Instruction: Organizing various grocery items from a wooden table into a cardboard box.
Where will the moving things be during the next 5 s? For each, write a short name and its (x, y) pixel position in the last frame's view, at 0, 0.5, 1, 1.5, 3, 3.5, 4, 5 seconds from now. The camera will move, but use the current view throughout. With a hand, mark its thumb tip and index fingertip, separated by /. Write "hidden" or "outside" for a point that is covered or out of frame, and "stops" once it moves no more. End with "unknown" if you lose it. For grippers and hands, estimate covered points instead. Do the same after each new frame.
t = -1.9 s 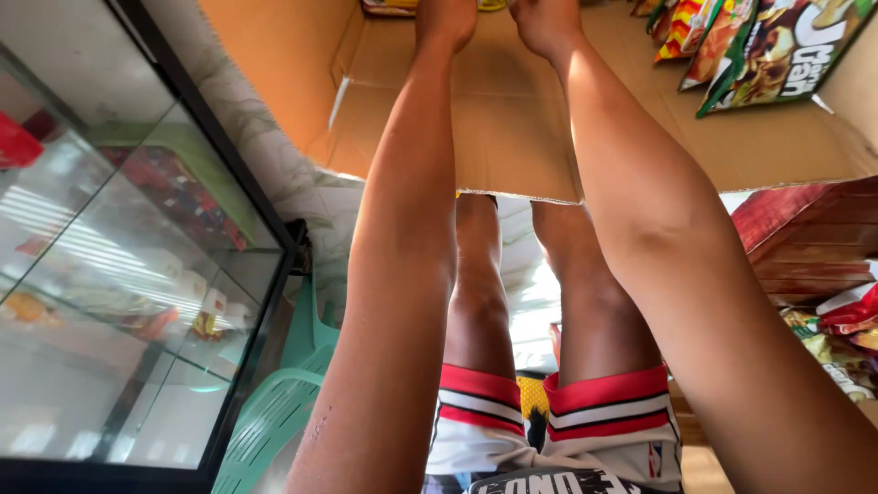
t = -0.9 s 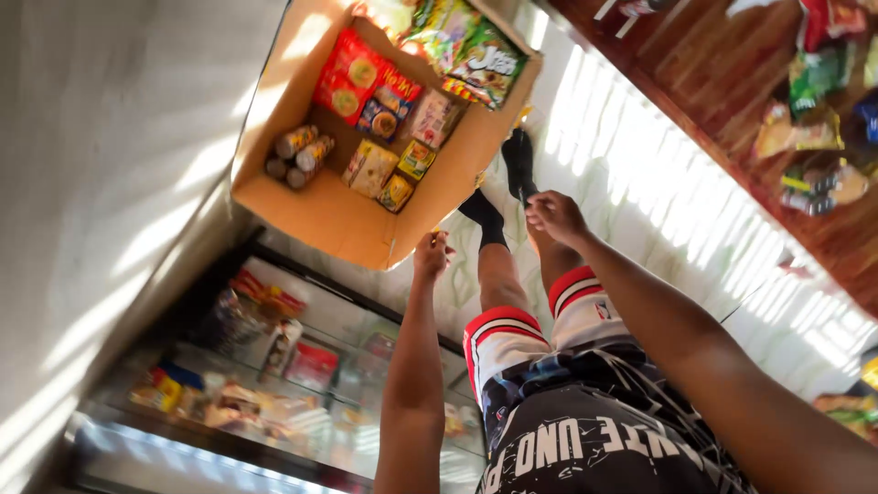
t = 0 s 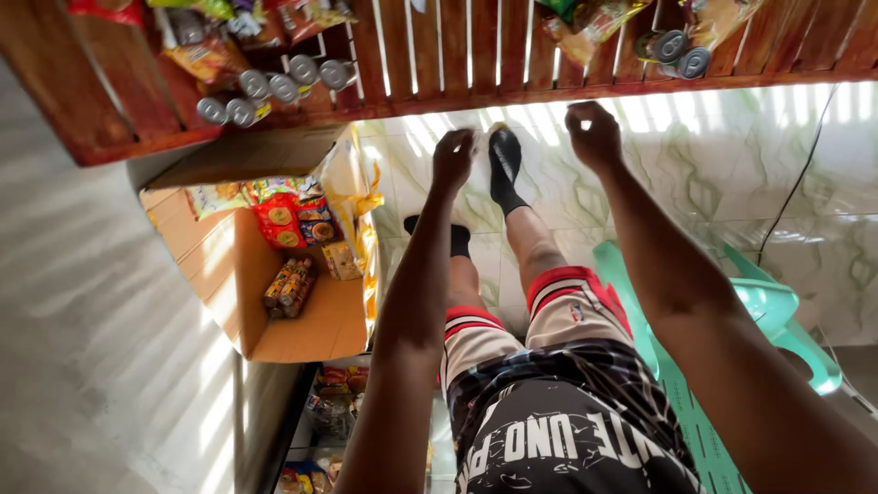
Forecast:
yellow Oishi Crispy Patata snack bag: (594, 27) (563, 49) (522, 167) (484, 264) (386, 212) (430, 250) (362, 236) (387, 223)
left hand: (476, 136)/(475, 133) (544, 25)/(547, 30) (500, 157)/(503, 140) (457, 278)/(449, 281) (299, 431)/(344, 374) (326, 397)/(305, 350) (279, 411)/(296, 357) (279, 384)/(306, 357)
right hand: (569, 112)/(571, 108) (594, 22)/outside (579, 146)/(577, 143) (533, 296)/(531, 286) (454, 346)/(451, 348) (436, 458)/(453, 427) (422, 402)/(401, 383) (425, 447)/(431, 438)

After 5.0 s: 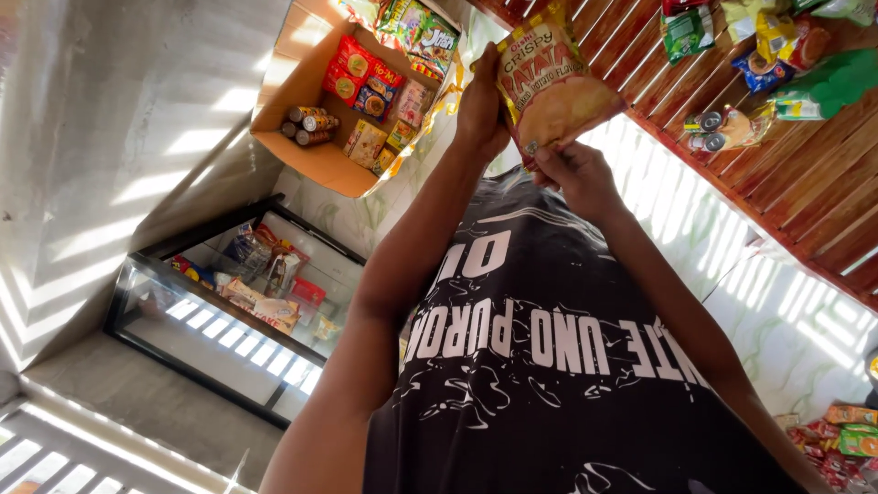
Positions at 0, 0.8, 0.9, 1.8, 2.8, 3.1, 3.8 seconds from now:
yellow Oishi Crispy Patata snack bag: (551, 85) (537, 109) (535, 109) (554, 87) (592, 72) (581, 75) (559, 80)
left hand: (491, 52)/(519, 51) (513, 34)/(521, 47) (539, 36)/(526, 50) (549, 7)/(548, 13) (532, 9)/(568, 9) (524, 18)/(560, 20) (509, 40)/(544, 36)
right hand: (543, 154)/(537, 166) (602, 134)/(595, 145) (594, 140)/(588, 150) (570, 156)/(568, 136) (560, 152)/(544, 161) (624, 128)/(591, 128) (582, 131)/(587, 127)

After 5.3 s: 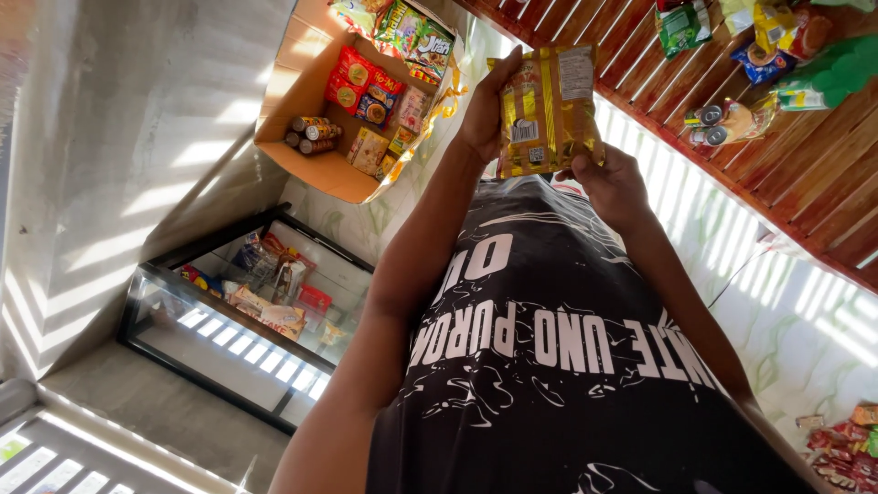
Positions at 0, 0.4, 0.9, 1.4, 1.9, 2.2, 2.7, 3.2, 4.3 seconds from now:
yellow Oishi Crispy Patata snack bag: (547, 110) (547, 106) (563, 124) (581, 98) (589, 124) (589, 110) (578, 88) (589, 106) (557, 108)
left hand: (514, 53)/(551, 58) (508, 60)/(530, 53) (562, 91)/(570, 84) (563, 135)/(562, 101) (570, 162)/(573, 118) (546, 135)/(556, 110) (544, 140)/(543, 113) (533, 152)/(509, 101) (531, 151)/(542, 120)
right hand: (578, 157)/(563, 145) (588, 155)/(577, 156) (625, 88)/(616, 89) (645, 50)/(646, 45) (588, 61)/(598, 58) (632, 37)/(635, 42) (639, 65)/(643, 70) (629, 95)/(637, 84) (606, 38)/(603, 46)

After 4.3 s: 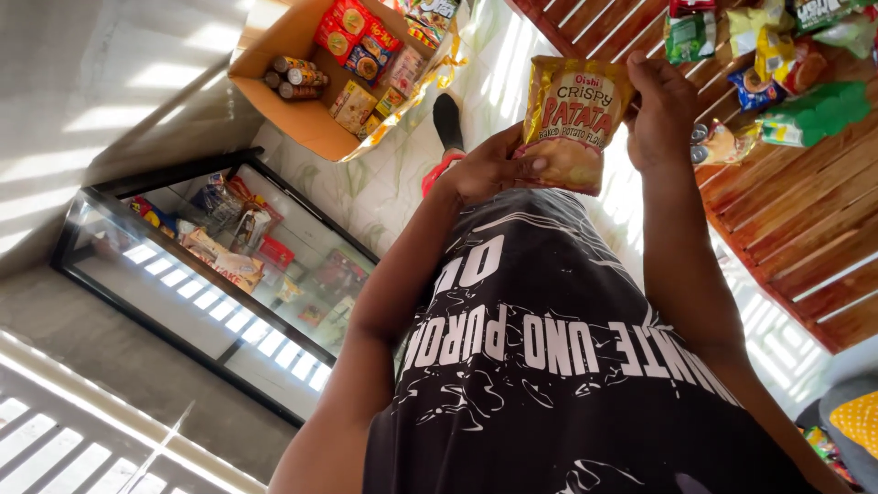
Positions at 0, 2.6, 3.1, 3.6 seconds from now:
yellow Oishi Crispy Patata snack bag: (573, 123) (461, 16) (453, 12) (445, 7)
left hand: (540, 164)/(556, 133) (447, 2)/(446, 7) unknown
right hand: (636, 62)/(631, 69) (467, 4)/(468, 0) unknown

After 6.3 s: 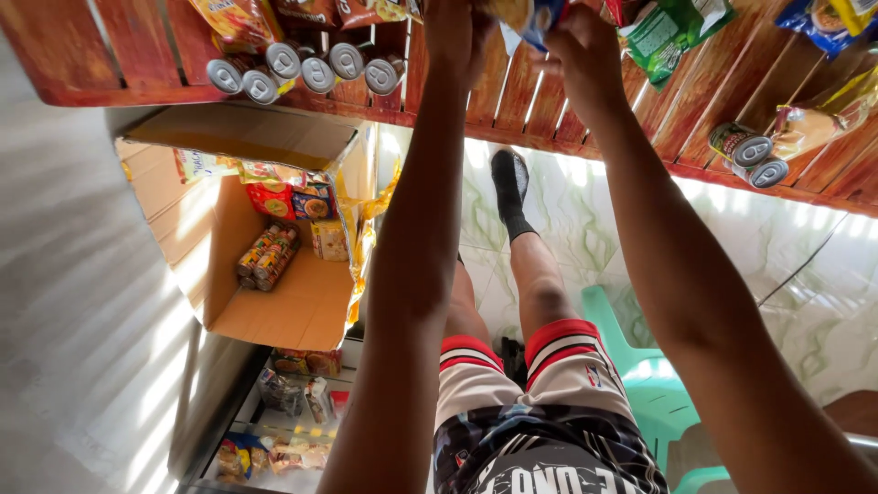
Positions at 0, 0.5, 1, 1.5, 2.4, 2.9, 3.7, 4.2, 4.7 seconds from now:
red and blue Ho-Mi noodle packet: (524, 16) (523, 177) (518, 406) outside outside outside outside outside outside
right hand: (547, 29)/(542, 28) (572, 161)/(570, 156) (602, 426)/(583, 400) outside outside outside outside outside outside

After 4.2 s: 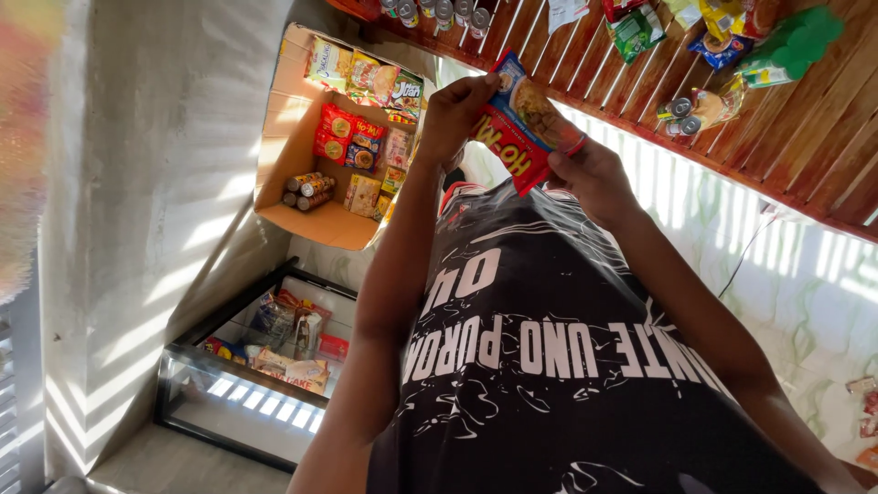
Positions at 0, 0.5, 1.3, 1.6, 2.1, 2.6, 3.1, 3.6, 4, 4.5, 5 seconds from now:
red and blue Ho-Mi noodle packet: (525, 123) (583, 84) (527, 103) (517, 133) (521, 141) (515, 141) (547, 109) (543, 113) (552, 119) (556, 125) (576, 93)
left hand: (489, 79)/(499, 86) (495, 71)/(505, 66) (492, 54)/(518, 55) (488, 60)/(505, 61) (517, 58)/(513, 60) (530, 52)/(522, 60) (501, 68)/(543, 69) (505, 66)/(537, 73) (515, 70)/(539, 75) (538, 88)/(553, 90) (554, 142)/(554, 102)
right hand: (562, 155)/(554, 138) (553, 147)/(566, 137) (573, 144)/(565, 156) (576, 153)/(569, 162) (574, 164)/(562, 167) (552, 175)/(544, 155) (561, 164)/(552, 145) (581, 150)/(563, 157) (578, 139)/(572, 141) (601, 94)/(593, 95) (630, 58)/(616, 65)

